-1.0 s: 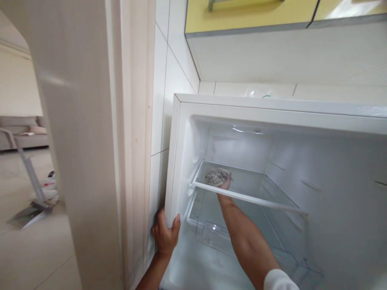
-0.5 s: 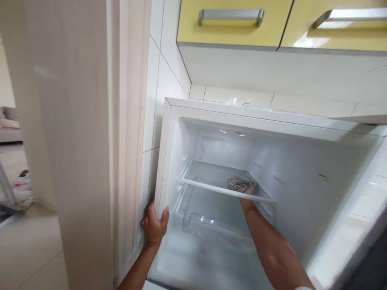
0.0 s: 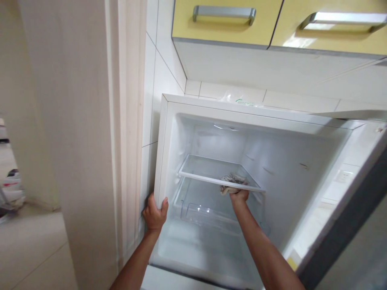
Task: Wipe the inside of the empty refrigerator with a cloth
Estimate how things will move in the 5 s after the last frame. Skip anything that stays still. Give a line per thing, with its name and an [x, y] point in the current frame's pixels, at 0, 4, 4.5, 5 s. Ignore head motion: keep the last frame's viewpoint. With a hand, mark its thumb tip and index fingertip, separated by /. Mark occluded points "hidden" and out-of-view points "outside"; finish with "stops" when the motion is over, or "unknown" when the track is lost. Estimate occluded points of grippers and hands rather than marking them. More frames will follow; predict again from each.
beige and brown patterned cloth: [233, 184] [236, 228] outside outside
left hand: [164, 197]/[154, 194] [165, 195]/[155, 192] [161, 205]/[159, 200] outside/[245, 277]
right hand: [243, 181]/[241, 180] [249, 214]/[240, 210] [270, 269]/[243, 243] outside/[264, 267]

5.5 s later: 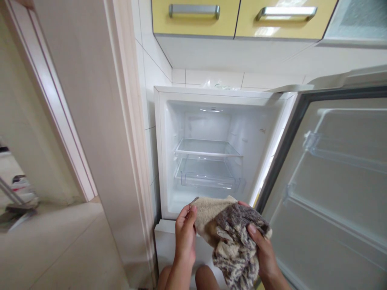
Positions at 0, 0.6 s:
left hand: [197, 206]/[198, 203] [205, 231]/[215, 223]
right hand: [248, 224]/[241, 204] [239, 225]/[227, 204]

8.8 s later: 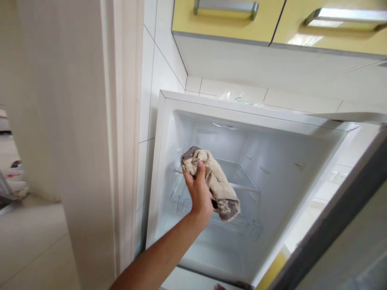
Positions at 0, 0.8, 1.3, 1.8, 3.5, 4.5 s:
beige and brown patterned cloth: [212, 180] [188, 234] [199, 253] [193, 281] [226, 150] [193, 154]
left hand: [201, 160]/[192, 157] [183, 227]/[170, 212] [185, 268]/[173, 235] outside/[181, 275] [164, 185]/[151, 176] [163, 188]/[152, 180]

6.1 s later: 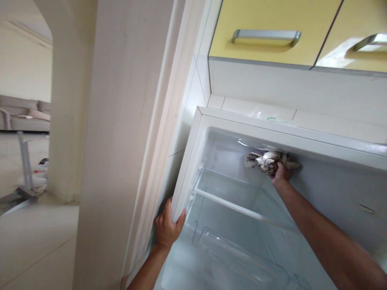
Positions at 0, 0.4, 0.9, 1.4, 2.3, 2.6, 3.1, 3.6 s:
beige and brown patterned cloth: hidden [298, 169] [238, 156] [217, 148] [253, 178] [246, 177] [211, 167] [209, 173]

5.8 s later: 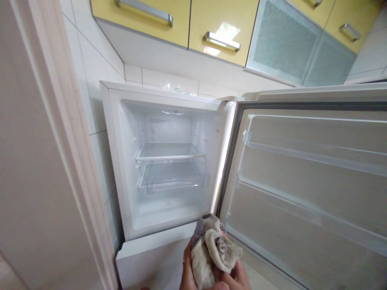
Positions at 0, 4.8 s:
white refrigerator door: [305, 185] [199, 154]
right hand: [218, 263]/[215, 245] [161, 244]/[146, 226]

